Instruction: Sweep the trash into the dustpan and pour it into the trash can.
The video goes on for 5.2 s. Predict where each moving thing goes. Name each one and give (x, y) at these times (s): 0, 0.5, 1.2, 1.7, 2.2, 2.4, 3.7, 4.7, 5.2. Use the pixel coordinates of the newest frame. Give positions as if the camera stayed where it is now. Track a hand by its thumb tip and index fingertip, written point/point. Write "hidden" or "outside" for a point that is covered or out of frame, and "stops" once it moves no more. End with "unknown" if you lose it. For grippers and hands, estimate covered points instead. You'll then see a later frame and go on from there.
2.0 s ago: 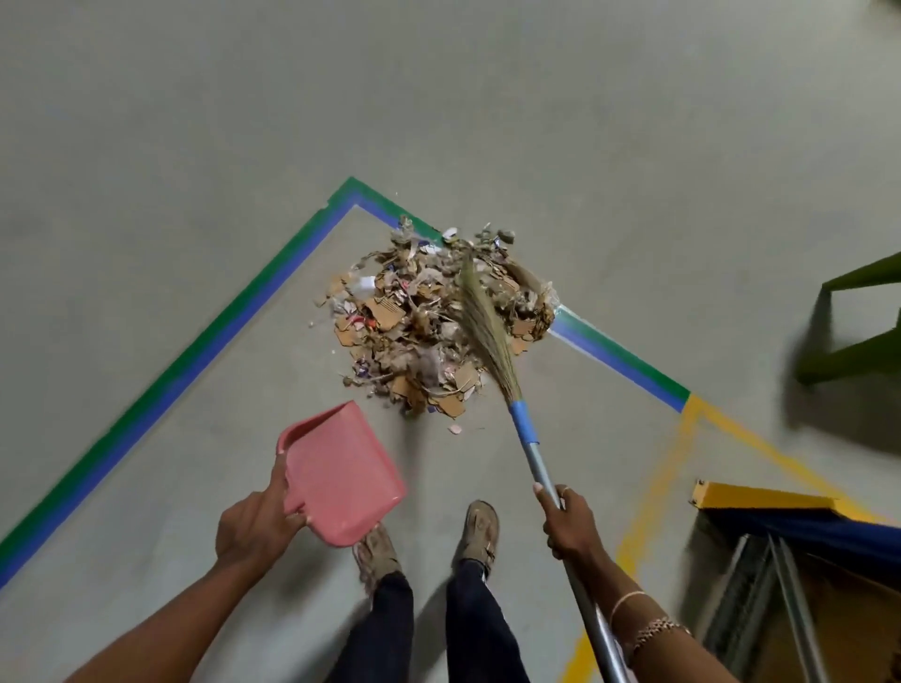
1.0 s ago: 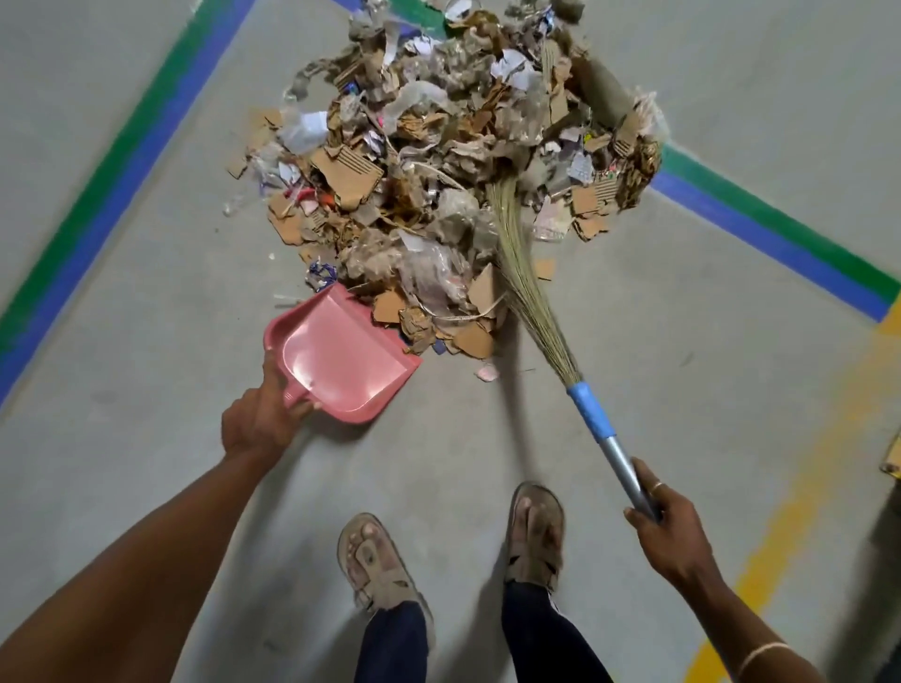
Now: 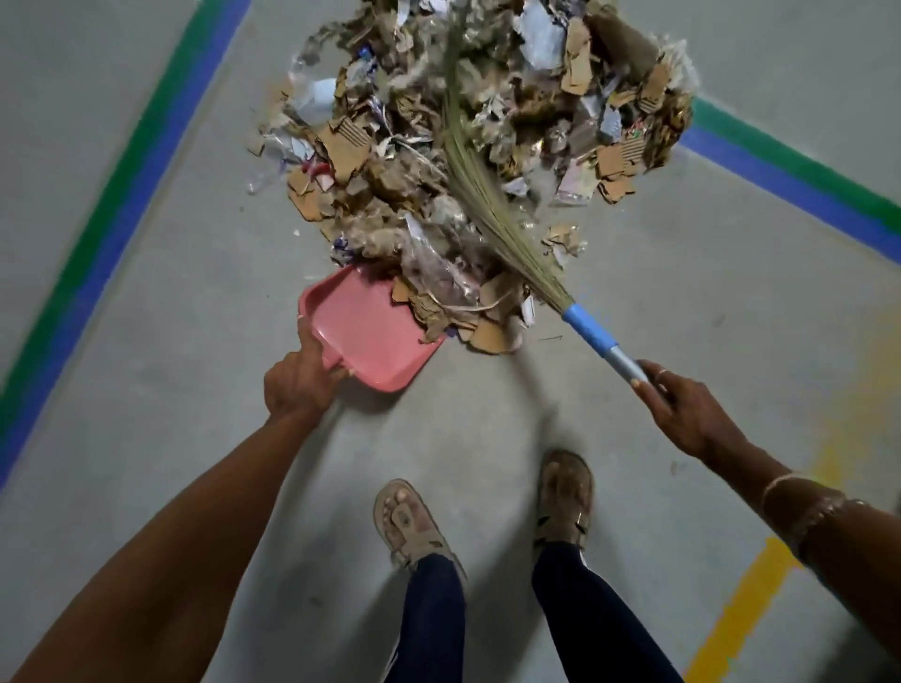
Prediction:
pink plastic dustpan: (366, 330) (358, 329) (357, 347) (358, 355) (349, 370) (332, 370) hidden hidden hidden
grass broom with blue and metal handle: (590, 330) (609, 336) (548, 398) (579, 370) (527, 419) (537, 436) outside hidden hidden
clump of plastic and cardboard scraps: (428, 251) (421, 259) (383, 288) (377, 296) (356, 317) (334, 309) outside outside outside
left hand: (349, 364)/(299, 319) (347, 367)/(297, 328) (358, 372)/(304, 338) (352, 381)/(302, 346) (347, 394)/(293, 366) (326, 401)/(269, 374) unknown
right hand: (638, 380)/(633, 366) (641, 413)/(646, 399) (602, 464)/(577, 405) (632, 445)/(613, 388) (602, 485)/(562, 429) (621, 507)/(573, 451) outside unknown

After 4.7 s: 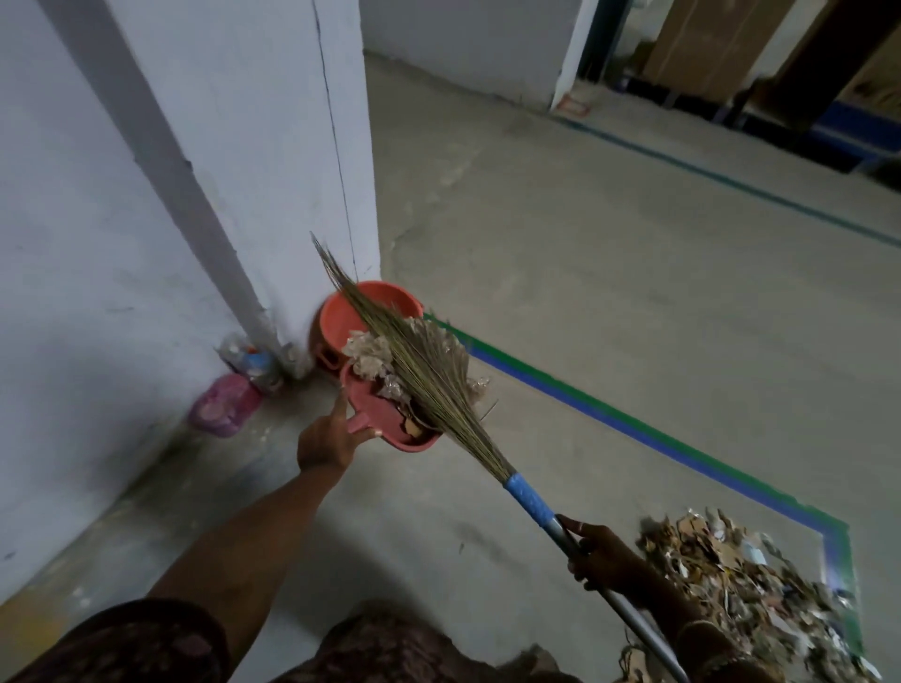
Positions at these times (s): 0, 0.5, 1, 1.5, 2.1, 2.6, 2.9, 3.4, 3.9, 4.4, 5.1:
pink plastic dustpan: (391, 410) (336, 347) (337, 285) (330, 270) (340, 297) (336, 298) (339, 288) (327, 275) (330, 249) (361, 264) (474, 411)
grass broom with blue and metal handle: (529, 500) (465, 423) (446, 353) (409, 337) (401, 344) (375, 355) (388, 353) (377, 341) (384, 318) (405, 352) (471, 569)
clump of plastic and cardboard scraps: (401, 370) (356, 333) (351, 305) (350, 308) (371, 328) (374, 336) stops
left hand: (384, 431)/(345, 388) (329, 365)/(291, 327) (330, 298)/(302, 263) (322, 281)/(304, 255) (320, 292)/(311, 286) (325, 295)/(317, 281) (323, 293)/(314, 272) (309, 276)/(309, 254) (303, 249)/(305, 228) (334, 264)/(335, 242) (441, 405)/(469, 353)
right hand: (581, 569)/(559, 517) (505, 471)/(487, 436) (479, 389)/(466, 366) (428, 365)/(426, 349) (406, 371)/(409, 354) (375, 372)/(386, 372) (382, 368)/(396, 371) (374, 359)/(382, 358) (377, 341)/(390, 336) (393, 378)/(402, 378) (435, 607)/(459, 603)

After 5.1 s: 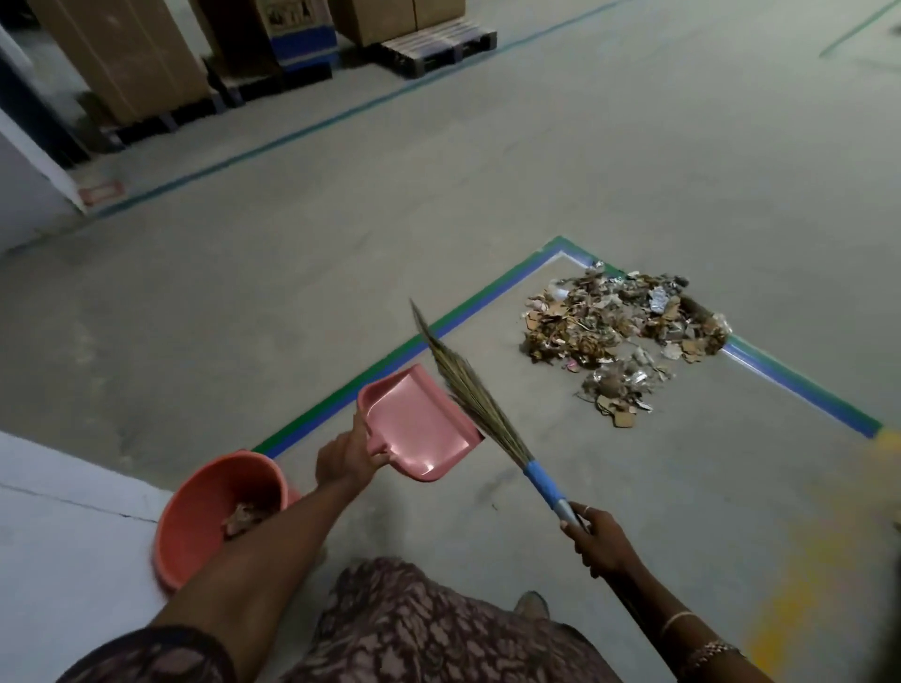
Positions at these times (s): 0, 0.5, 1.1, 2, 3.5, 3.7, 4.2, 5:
pink plastic dustpan: (417, 424) (526, 393) (576, 347) (591, 387) (580, 397) stops
grass broom with blue and metal handle: (545, 484) (670, 489) (735, 414) (726, 423) (692, 453) (666, 457) (671, 464) (658, 468)
bunch of wrappers and cardboard scraps: (617, 386) (617, 386) (617, 386) (617, 386) (612, 382) (597, 380) (587, 379) (588, 384)
left hand: (397, 453)/(358, 404) (504, 410)/(478, 370) (558, 357)/(536, 329) (583, 397)/(567, 376) (566, 407)/(553, 387) (570, 408)/(553, 385) stops
right hand: (567, 528)/(567, 506) (685, 532)/(692, 520) (746, 447)/(751, 442) (734, 444)/(740, 439) (704, 485)/(703, 459) (685, 489)/(679, 462) (697, 494)/(688, 462) (678, 502)/(670, 474)

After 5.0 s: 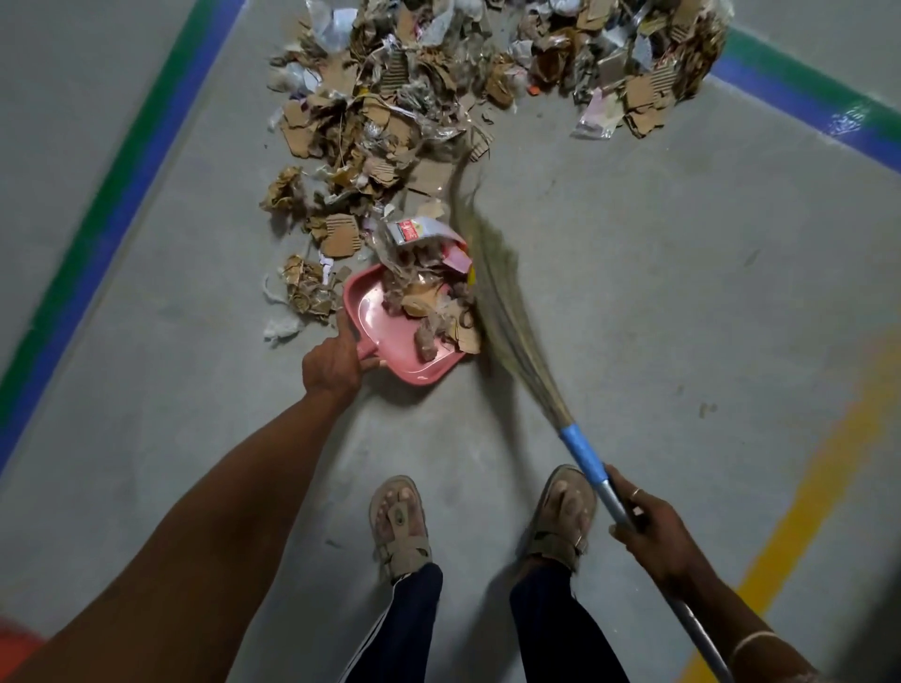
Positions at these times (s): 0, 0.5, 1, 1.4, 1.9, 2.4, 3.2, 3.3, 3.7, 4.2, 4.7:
pink plastic dustpan: (404, 327) (402, 330) (401, 332) (390, 339) (355, 367) (342, 391) (339, 395) (341, 396) (345, 397) (337, 414) (340, 412)
grass broom with blue and metal handle: (583, 455) (611, 437) (601, 402) (615, 474) (606, 469) (598, 465) (560, 384) (522, 338) (453, 285) (590, 394) (595, 331)
bunch of wrappers and cardboard scraps: (427, 279) (417, 278) (414, 280) (362, 320) (358, 334) (356, 354) (351, 356) (352, 357) (346, 362) (333, 382) (345, 368)
left hand: (384, 360)/(339, 309) (386, 360)/(340, 316) (378, 355)/(338, 314) (377, 376)/(322, 343) (339, 408)/(285, 380) (325, 434)/(273, 409) (335, 431)/(277, 408) (335, 433)/(276, 410) (342, 435)/(279, 418) (330, 452)/(272, 431) (328, 453)/(270, 429)
right hand: (624, 537)/(605, 471) (646, 521)/(637, 459) (658, 464)/(630, 404) (681, 539)/(646, 473) unknown

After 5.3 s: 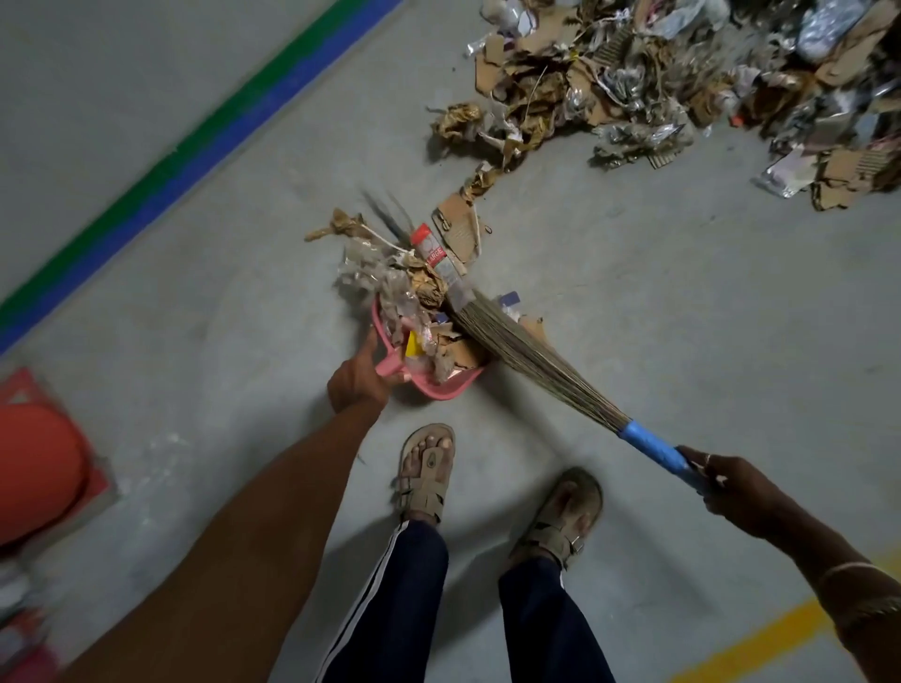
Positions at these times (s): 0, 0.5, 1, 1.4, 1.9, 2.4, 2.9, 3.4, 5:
pink plastic dustpan: (434, 348) (380, 348) outside hidden hidden outside outside outside hidden
grass broom with blue and metal handle: (653, 446) (774, 485) outside hidden hidden outside outside outside outside
bunch of wrappers and cardboard scraps: (420, 304) (382, 277) (246, 286) (58, 383) outside outside outside outside outside
left hand: (410, 373)/(375, 332) (343, 423)/(269, 368) outside unknown
right hand: (725, 507)/(677, 452) outside/(840, 508) outside unknown

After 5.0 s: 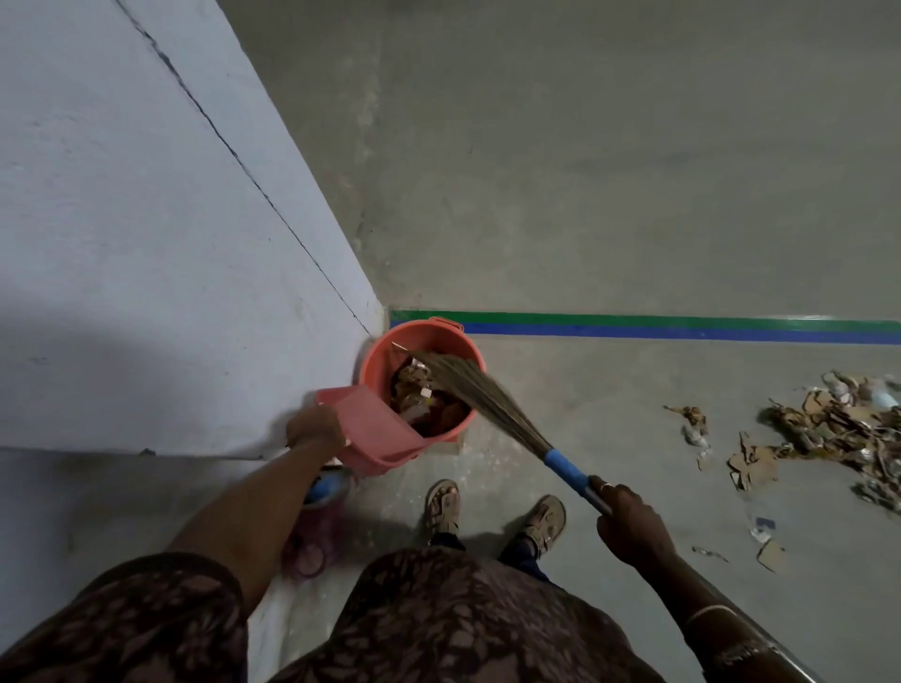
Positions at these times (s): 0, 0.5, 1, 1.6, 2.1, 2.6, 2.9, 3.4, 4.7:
pink plastic dustpan: hidden (357, 479) (392, 490) (450, 543) (505, 543) (579, 537) (611, 548) (683, 550) (665, 456)
grass broom with blue and metal handle: (567, 472) (538, 489) (633, 524) (581, 617) (594, 610) (697, 672) outside outside (842, 544)
right hand: (607, 517)/(593, 479) (574, 524)/(557, 496) (660, 583)/(654, 552) (592, 662)/(589, 655) (589, 644)/(587, 632) outside outside outside (809, 569)/(824, 568)

